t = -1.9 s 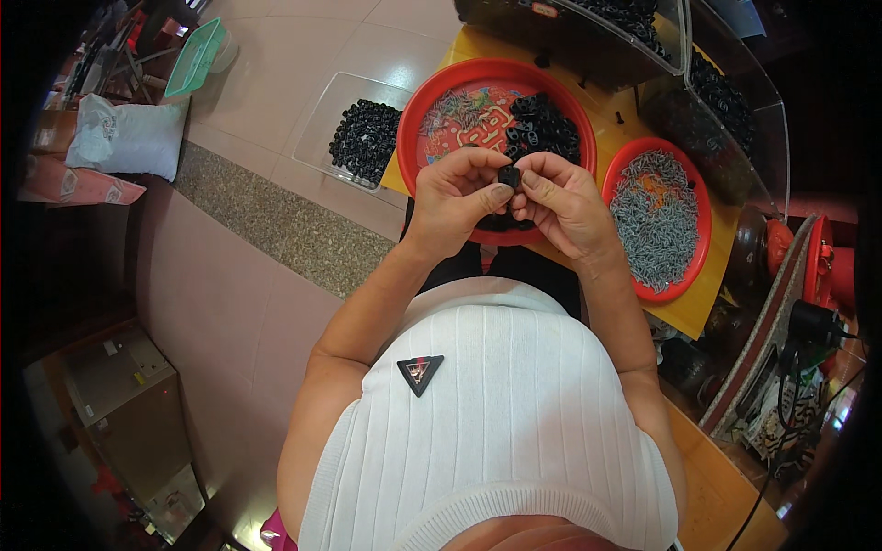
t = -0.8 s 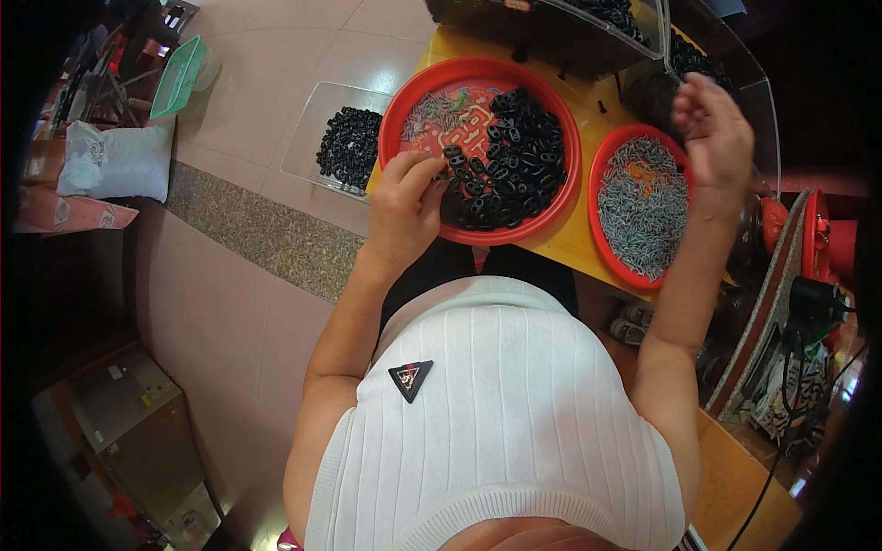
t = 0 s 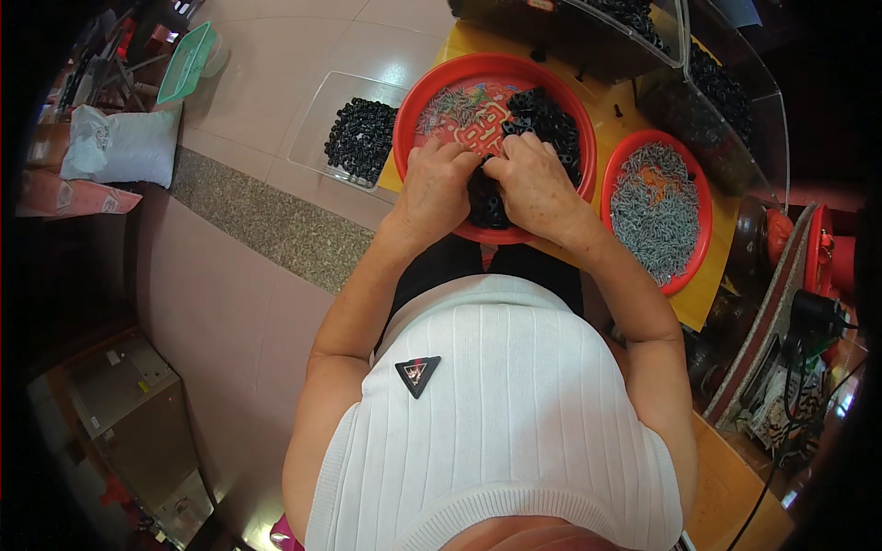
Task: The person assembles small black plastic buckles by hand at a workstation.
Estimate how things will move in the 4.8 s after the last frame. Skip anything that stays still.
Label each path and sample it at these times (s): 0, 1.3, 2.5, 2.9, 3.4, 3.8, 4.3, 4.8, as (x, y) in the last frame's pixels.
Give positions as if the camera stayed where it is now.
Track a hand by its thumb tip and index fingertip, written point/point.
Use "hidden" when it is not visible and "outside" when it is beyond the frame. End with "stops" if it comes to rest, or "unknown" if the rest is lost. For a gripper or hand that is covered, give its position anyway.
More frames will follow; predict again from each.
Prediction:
black plastic buckle frame: hidden (508, 189) (510, 149) (504, 130) (498, 112) (504, 160) (514, 173) (516, 172)
small metal pin: hidden hidden (478, 101) (486, 134) (465, 128) (491, 149) (495, 155) (506, 162)
left hand: (461, 173)/(477, 161) (483, 103)/(484, 87) (468, 105)/(472, 98) (481, 137)/(484, 131) (457, 132)/(460, 131) (476, 146)/(481, 142) (484, 155)/(483, 144) (492, 161)/(491, 138)
right hand: (507, 183)/(495, 177) (521, 195)/(527, 188) (517, 144)/(507, 142) (493, 136)/(486, 146) (503, 103)/(494, 102) (514, 155)/(510, 145) (526, 172)/(518, 163) (526, 171)/(518, 168)

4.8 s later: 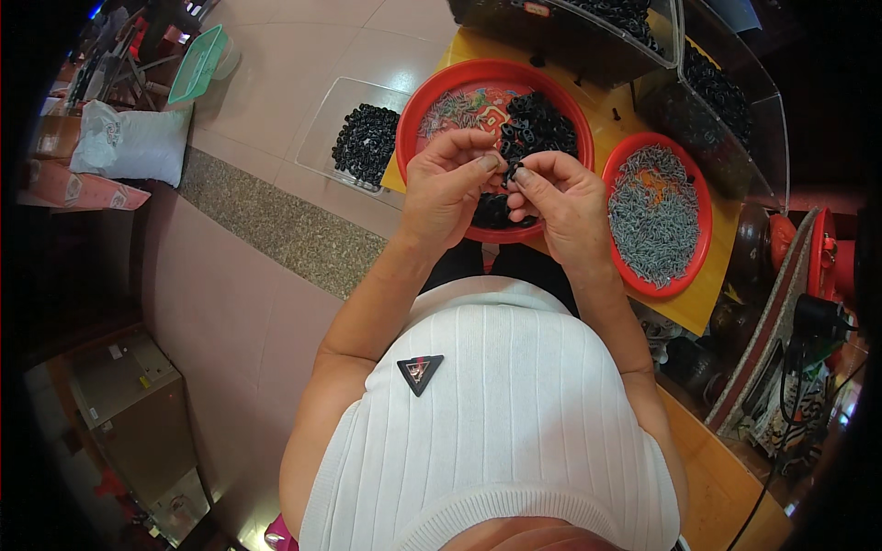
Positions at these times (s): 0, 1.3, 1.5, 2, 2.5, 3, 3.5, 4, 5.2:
black plastic buckle frame: (513, 171) (513, 169) (518, 160) (546, 169) (542, 177) (516, 168) (506, 166) (510, 171) (508, 177)
small metal pin: (503, 161) (511, 167) (522, 166) (549, 165) (545, 173) hidden hidden hidden hidden
left hand: (490, 160)/(489, 138) (505, 170)/(505, 155) (499, 151)/(501, 135) (469, 161)/(477, 149) (488, 169)/(495, 154) (498, 178)/(497, 158) (490, 168)/(488, 150) (484, 174)/(488, 146) (497, 182)/(500, 156)
right hand: (523, 170)/(515, 167) (515, 169)/(513, 172) (526, 155)/(525, 157) (555, 168)/(551, 169) (549, 173)/(545, 173) (528, 165)/(521, 154) (519, 164)/(513, 158) (521, 165)/(518, 164) (513, 173)/(512, 173)

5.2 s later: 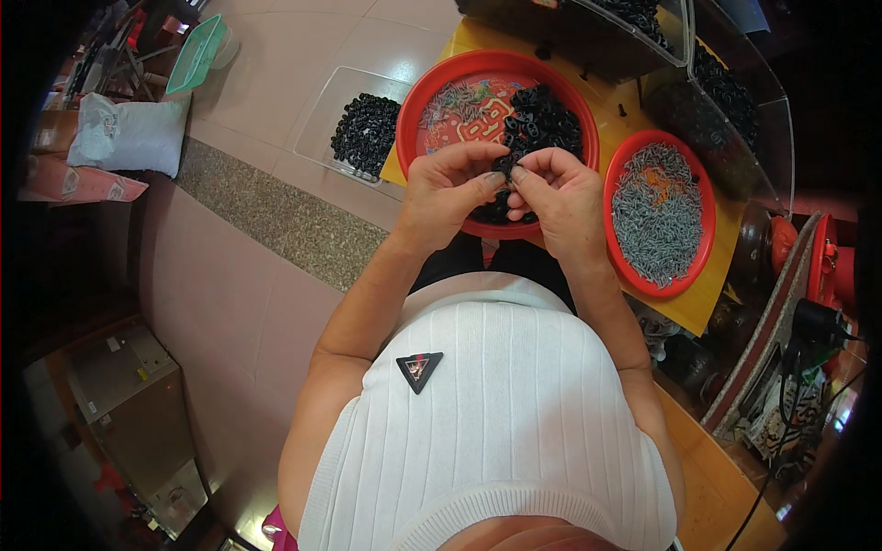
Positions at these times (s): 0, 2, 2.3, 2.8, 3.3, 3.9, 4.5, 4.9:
left hand: (499, 177)/(503, 150) (501, 184)/(507, 162) (503, 170)/(505, 145) (498, 181)/(497, 150) (503, 186)/(495, 160) (494, 184)/(488, 161) (441, 165)/(439, 149) (438, 164)/(435, 147)
right hand: (517, 168)/(516, 168) (518, 175)/(514, 170) (519, 160)/(511, 157) (522, 158)/(508, 159) (520, 152)/(506, 165) (565, 138)/(560, 134) (539, 149)/(538, 141) (525, 161)/(525, 152)

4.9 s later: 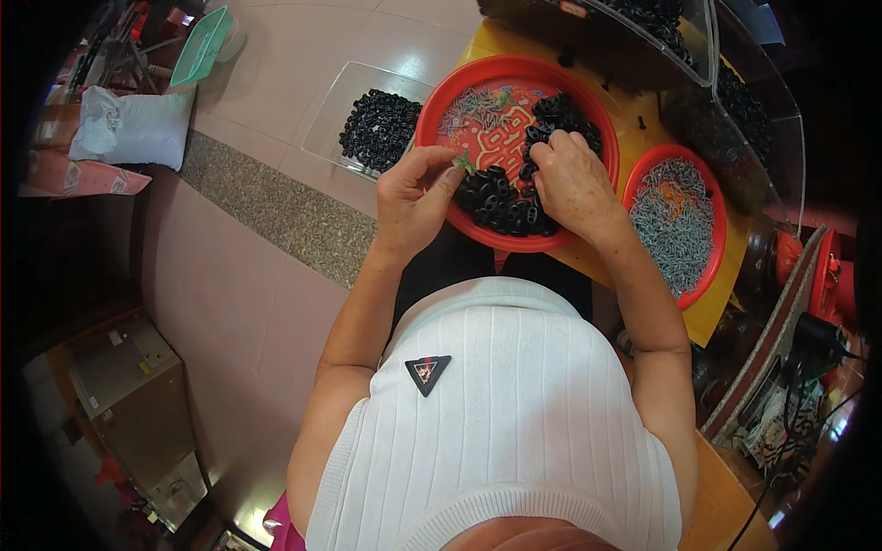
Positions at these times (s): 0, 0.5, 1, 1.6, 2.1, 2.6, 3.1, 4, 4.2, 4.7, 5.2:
black plastic buckle frame: hidden hidden hidden (552, 163) (520, 176) (514, 178) (517, 181) (548, 180) (556, 183) stops
small metal pin: hidden hidden hidden hidden (487, 157) (507, 171) (513, 179) (549, 174) (554, 178) hidden hidden
left hand: (459, 172)/(455, 154) (427, 146)/(436, 134) (448, 167)/(445, 167) (448, 149)/(455, 138) (475, 160)/(478, 149) (494, 168)/(502, 164) (502, 179)/(505, 173) (437, 155)/(441, 141) (458, 163)/(462, 151) (490, 171)/(498, 166) (503, 172)/(514, 160)
right hand: (544, 171)/(545, 162) (550, 175)/(543, 161) (556, 168)/(556, 160) (552, 159)/(553, 156) (522, 177)/(520, 172) (518, 178)/(515, 172) (518, 184)/(516, 180) (556, 174)/(548, 173) (562, 177)/(556, 178) (567, 182)/(563, 177) (566, 172)/(557, 177)

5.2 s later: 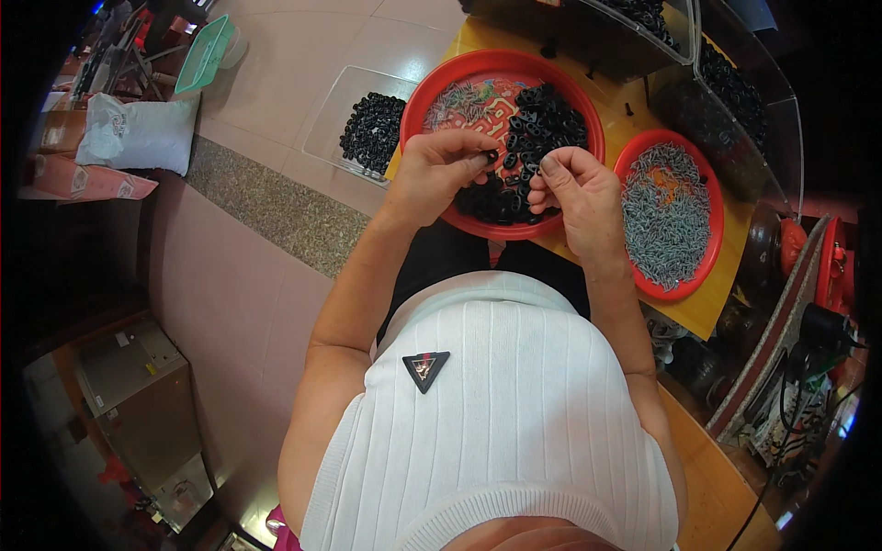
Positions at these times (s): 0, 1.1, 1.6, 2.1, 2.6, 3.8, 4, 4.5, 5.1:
black plastic buckle frame: (540, 167) (506, 164) (507, 170) (507, 173) (505, 173) (506, 180) stops
black plastic buckle insert: (491, 156) (478, 161) (487, 168) (494, 172) (496, 172) (502, 179) (503, 180) stops
left hand: (485, 163)/(496, 150) (475, 164)/(477, 150) (487, 180)/(488, 150) (493, 187)/(494, 157) (497, 187)/(500, 159) (501, 191)/(503, 165) (504, 190)/(506, 169) (510, 182)/(512, 159) (509, 193)/(513, 163)
right hand: (545, 158)/(538, 164) (518, 161)/(511, 163) (514, 168)/(513, 170) (511, 172)/(512, 174) (509, 170)/(510, 172) (518, 178)/(512, 176) (517, 179)/(514, 178) (527, 167)/(520, 168) (523, 171)/(517, 176)

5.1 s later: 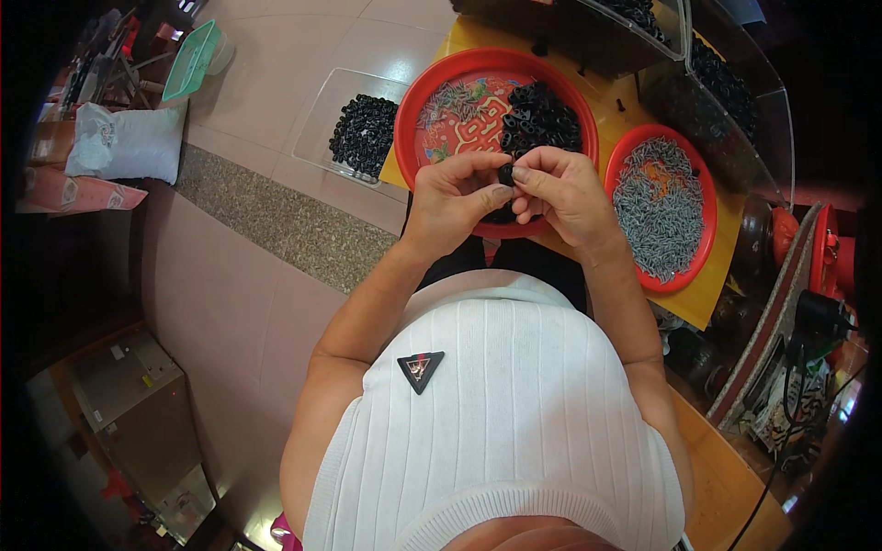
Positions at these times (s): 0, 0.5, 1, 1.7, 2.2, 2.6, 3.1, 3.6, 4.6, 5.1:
small metal pin: hidden hidden hidden hidden hidden hidden (472, 141) (493, 155) (498, 162) (499, 163)
left hand: (506, 191)/(509, 161) (411, 167)/(404, 149) (413, 170)/(420, 153) (422, 156)/(421, 151) (426, 155)/(424, 150) (430, 161)/(430, 152) (468, 148)/(474, 134) (481, 153)/(488, 152) (492, 159)/(494, 159) (492, 162)/(494, 163)
right hand: (519, 168)/(513, 173) (547, 141)/(546, 138) (519, 174)/(511, 168) (514, 171)/(518, 166) (516, 163)/(526, 159) (525, 156)/(531, 150) (519, 164)/(517, 156) (508, 163)/(506, 155) (509, 172)/(512, 166) (516, 170)/(520, 167)

